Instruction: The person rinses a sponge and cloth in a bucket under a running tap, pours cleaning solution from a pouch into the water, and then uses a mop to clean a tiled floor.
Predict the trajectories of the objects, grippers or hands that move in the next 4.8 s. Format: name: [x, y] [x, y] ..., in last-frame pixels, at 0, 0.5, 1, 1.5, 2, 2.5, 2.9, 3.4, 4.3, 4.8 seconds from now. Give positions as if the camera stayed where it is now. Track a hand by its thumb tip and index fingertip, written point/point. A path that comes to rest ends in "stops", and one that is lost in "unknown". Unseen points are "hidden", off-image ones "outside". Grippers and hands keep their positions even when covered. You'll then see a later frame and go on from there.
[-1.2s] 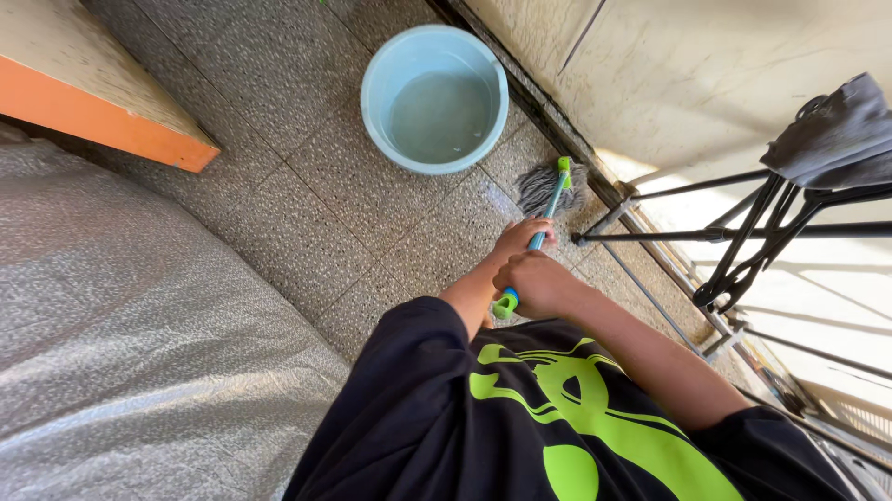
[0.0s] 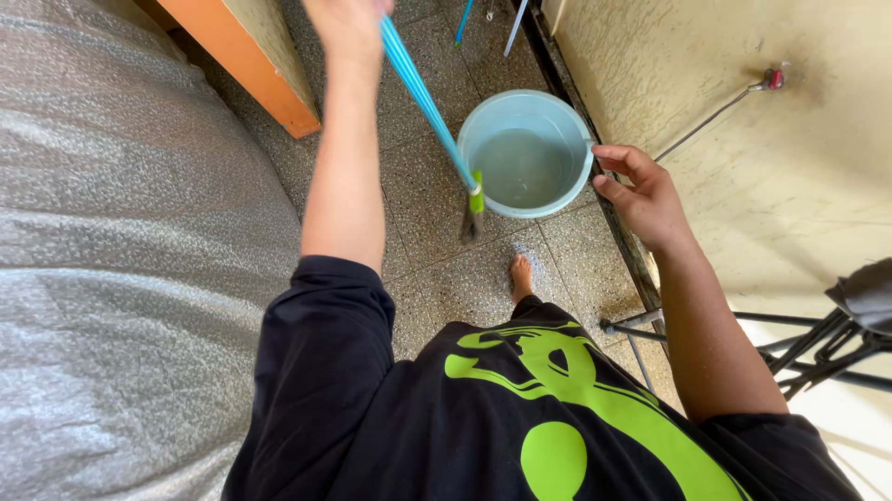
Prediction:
blue-handled mop with grey strings: hidden [495, 100] [592, 37] [578, 61] [587, 17] [563, 87] [526, 9] outside [311, 100] outside
right hand: [597, 181]/[595, 155] [594, 142]/[589, 133] [589, 4]/[594, 17] [594, 24]/[600, 25] outside [576, 46]/[583, 60] outside outside [291, 5]/outside outside

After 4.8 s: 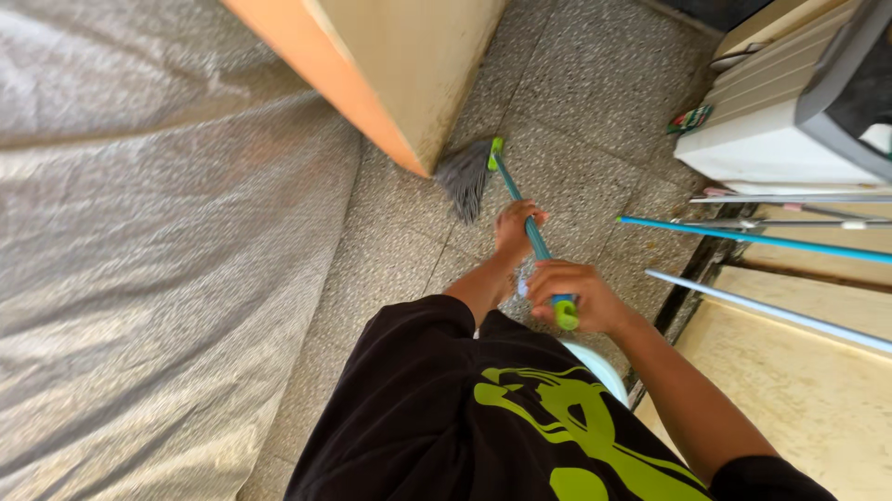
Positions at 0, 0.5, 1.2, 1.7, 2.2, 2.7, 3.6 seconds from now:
blue-handled mop with grey strings: [516, 199] [578, 131] [554, 80] outside [736, 31] [641, 84] outside
left hand: [546, 218]/[541, 215] [612, 185]/[594, 182] [571, 98]/[570, 107] [624, 32]/[618, 40] [687, 129]/[683, 129] [650, 144]/[641, 147] [699, 45]/[704, 33]
right hand: [535, 315]/[543, 305] [633, 195]/[631, 203] [615, 51]/[646, 46] [649, 43]/[675, 42] [725, 73]/[740, 81] [735, 88]/[737, 101] [743, 26]/[758, 39]

